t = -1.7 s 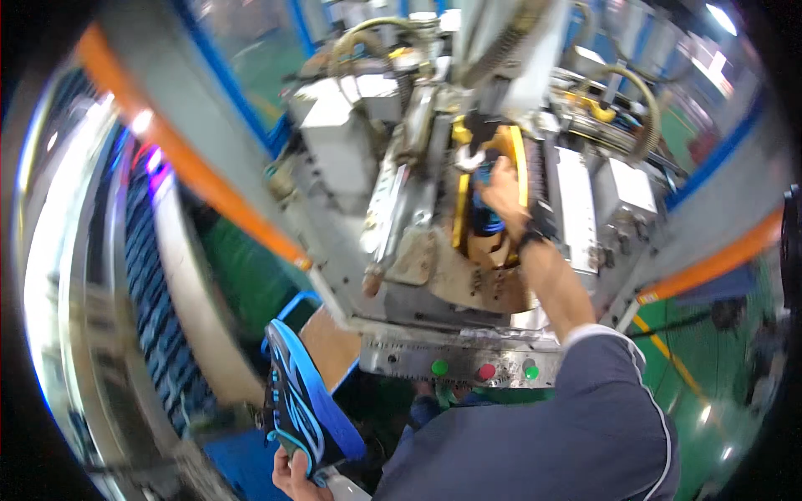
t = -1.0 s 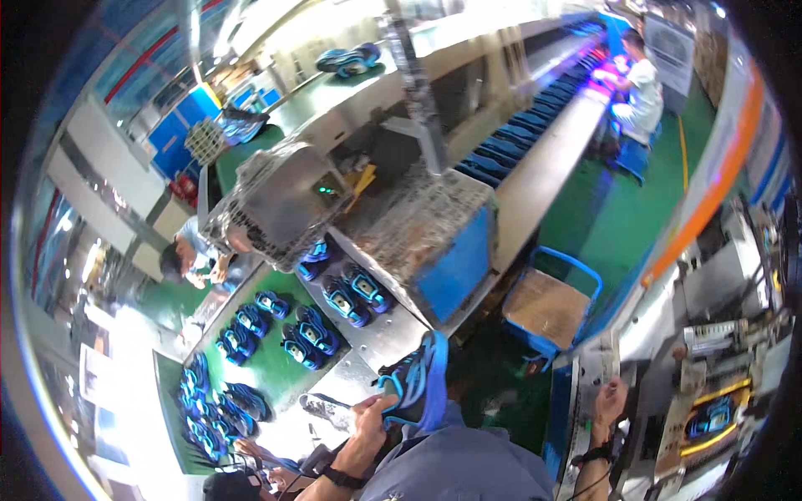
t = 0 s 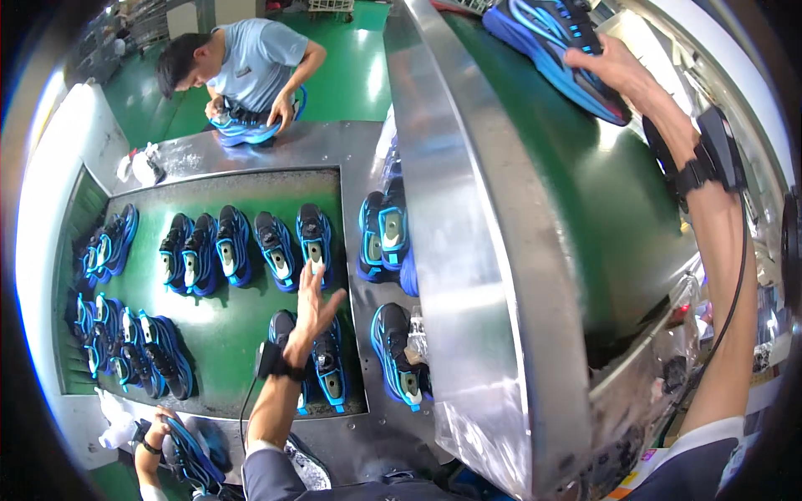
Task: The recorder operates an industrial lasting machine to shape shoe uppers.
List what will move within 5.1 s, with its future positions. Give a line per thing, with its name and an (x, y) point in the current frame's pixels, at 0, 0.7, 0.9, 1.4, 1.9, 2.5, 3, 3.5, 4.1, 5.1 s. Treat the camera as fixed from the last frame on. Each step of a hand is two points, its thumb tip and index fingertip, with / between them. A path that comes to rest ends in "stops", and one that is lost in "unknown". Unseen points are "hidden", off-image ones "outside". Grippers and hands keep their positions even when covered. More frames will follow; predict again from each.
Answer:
black and blue sneaker: (554, 53) (707, 413) outside outside hidden hidden outside stops
black and blue sneaker: hidden hidden hidden hidden hidden hidden outside outside (343, 399) (265, 387)
black and blue sneaker: (693, 178) (693, 178) (693, 178) (693, 178) (693, 178) (693, 178) (693, 178) (693, 178) (693, 178) (747, 191)
left hand: (340, 297)/(321, 269) outside/(583, 498) outside unknown

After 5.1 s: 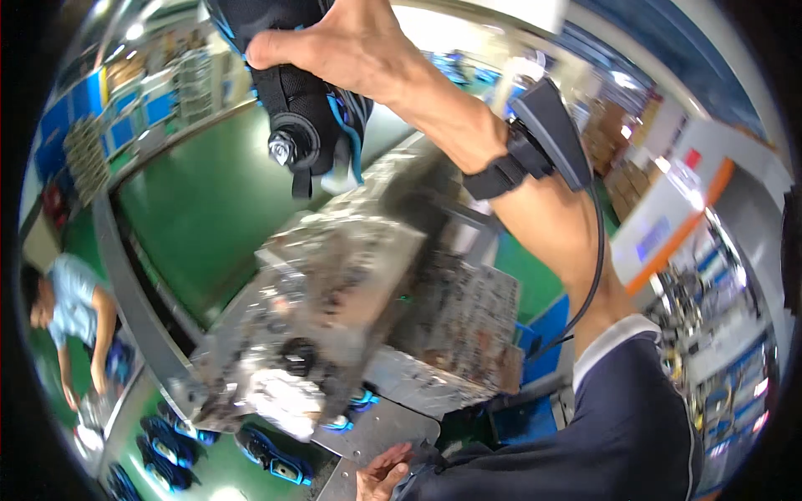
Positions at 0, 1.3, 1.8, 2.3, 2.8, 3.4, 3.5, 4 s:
black and blue sneaker: (301, 88) (664, 495) (686, 472) (651, 428) (661, 428) (661, 428) (661, 428) hidden
black and blue sneaker: hidden (670, 441) (665, 430) (651, 413) (591, 459) outside outside (327, 500)
left hand: (403, 464)/(402, 451) (663, 448)/(659, 441) (657, 428)/(654, 428) (638, 423)/(632, 419) (573, 482)/(564, 480) outside outside (336, 493)/(317, 493)
right hand: (287, 69)/outside outside (690, 476)/(693, 477) (657, 423)/(662, 425) (592, 452)/(594, 446) (586, 412)/(587, 407) (583, 393)/(584, 387) (512, 323)/(516, 325)

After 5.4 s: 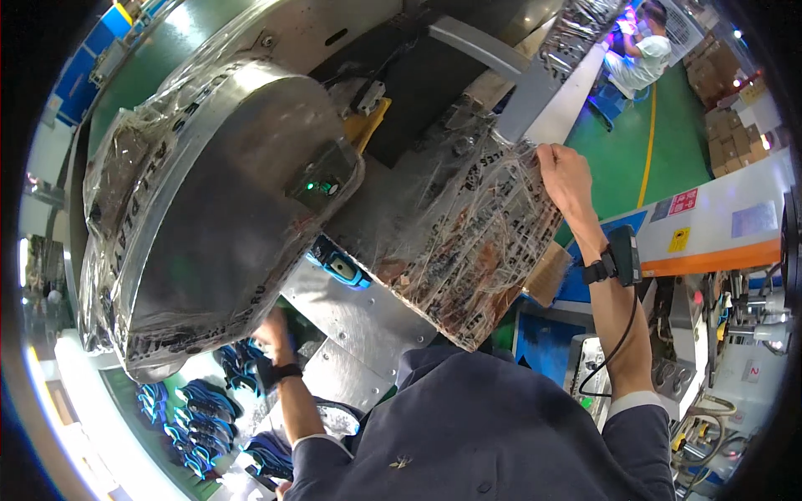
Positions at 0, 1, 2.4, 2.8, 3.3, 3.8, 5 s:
black and blue sneaker: hidden hidden outside (471, 179) (520, 240) (463, 231) outside
left hand: (278, 297)/(248, 296) (237, 350)/(219, 346) outside (457, 334)/(401, 239) (450, 260)/(451, 198) (460, 263)/(443, 203) (667, 407)/(673, 391)
right hand: (544, 147)/(548, 166) (541, 150)/(545, 162) (532, 175)/(542, 163) (585, 194)/(595, 112) (553, 268)/(558, 175) (497, 237)/(513, 208) outside

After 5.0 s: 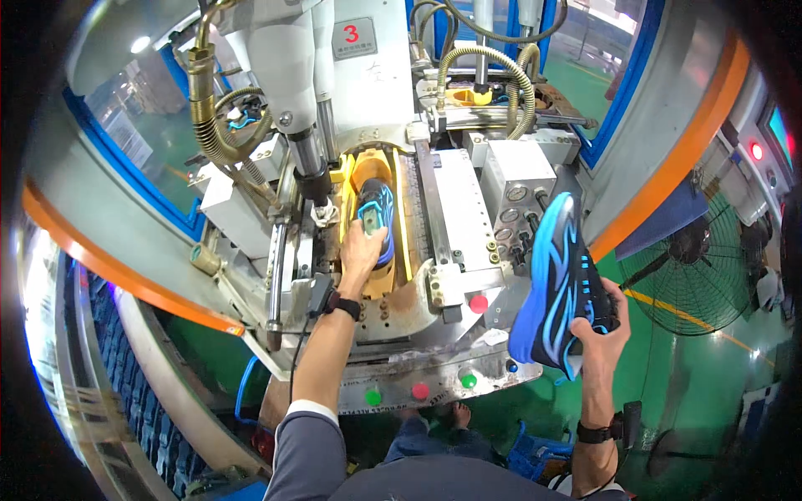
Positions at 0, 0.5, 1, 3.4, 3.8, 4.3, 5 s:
black and blue sneaker: (561, 288) (420, 195) (366, 225) hidden hidden hidden hidden
black and blue sneaker: (375, 219) (340, 298) (254, 473) hidden hidden hidden hidden
left hand: (380, 230)/(359, 225) (309, 331)/(313, 326) outside outside outside outside (395, 432)/(378, 394)
right hand: (575, 320)/(599, 282) (423, 181)/(443, 160) (356, 219)/(371, 188) unknown

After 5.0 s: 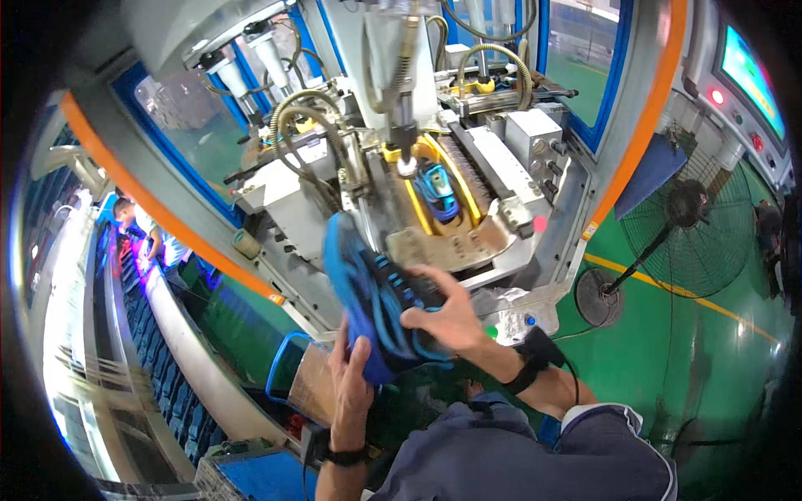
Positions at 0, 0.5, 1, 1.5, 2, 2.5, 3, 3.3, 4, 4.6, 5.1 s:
black and blue sneaker: (436, 190) (417, 171) (380, 211) (319, 407) outside outside outside stops
black and blue sneaker: hidden hidden hidden hidden hidden hidden hidden hidden hidden (557, 149) (481, 158)
black and blue sneaker: (382, 304) (546, 199) (435, 168) (417, 184) (417, 184) (417, 184) (417, 184) (417, 184) (417, 184) (417, 184) hidden
black and blue sneaker: hidden hidden hidden hidden hidden hidden hidden hidden (249, 479) (561, 215) (608, 187)
left hand: (357, 337)/(350, 310) (428, 187)/(412, 187) (359, 266)/(363, 261) (341, 458)/(334, 455) outside outside outside outside outside/(252, 475) (519, 213)/(504, 211) (480, 175)/(468, 176)
right hand: (403, 319)/(409, 271) (559, 208)/(572, 184) (436, 150)/(446, 140) (404, 230)/(399, 216) (397, 323)/(388, 319) outside unknown

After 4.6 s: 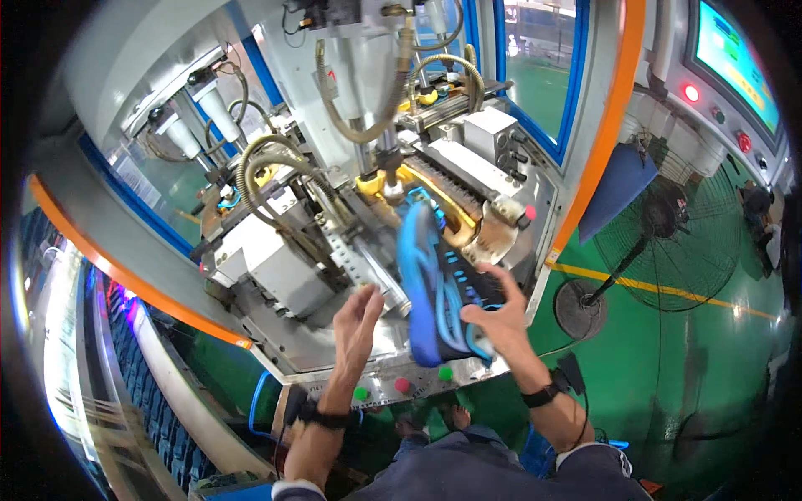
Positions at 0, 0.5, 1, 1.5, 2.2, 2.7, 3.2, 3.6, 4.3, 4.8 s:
black and blue sneaker: (426, 207) (377, 211) (280, 312) (288, 464) outside outside hidden hidden hidden hidden
black and blue sneaker: (441, 288) (525, 233) (373, 227) (360, 233) (360, 233) (360, 233) (360, 233) (360, 233) (360, 233) hidden
black and blue sneaker: hidden hidden hidden hidden hidden hidden hidden hidden (394, 351) (561, 236)
left hand: (377, 296)/(376, 286) (385, 226)/(374, 227) (283, 376)/(287, 365) outside/(312, 500) outside outside outside unknown
right hand: (463, 309)/(479, 267) (534, 242)/(551, 213) (366, 209)/(376, 192) (353, 304)/(344, 290) (240, 427)/(229, 426) unknown

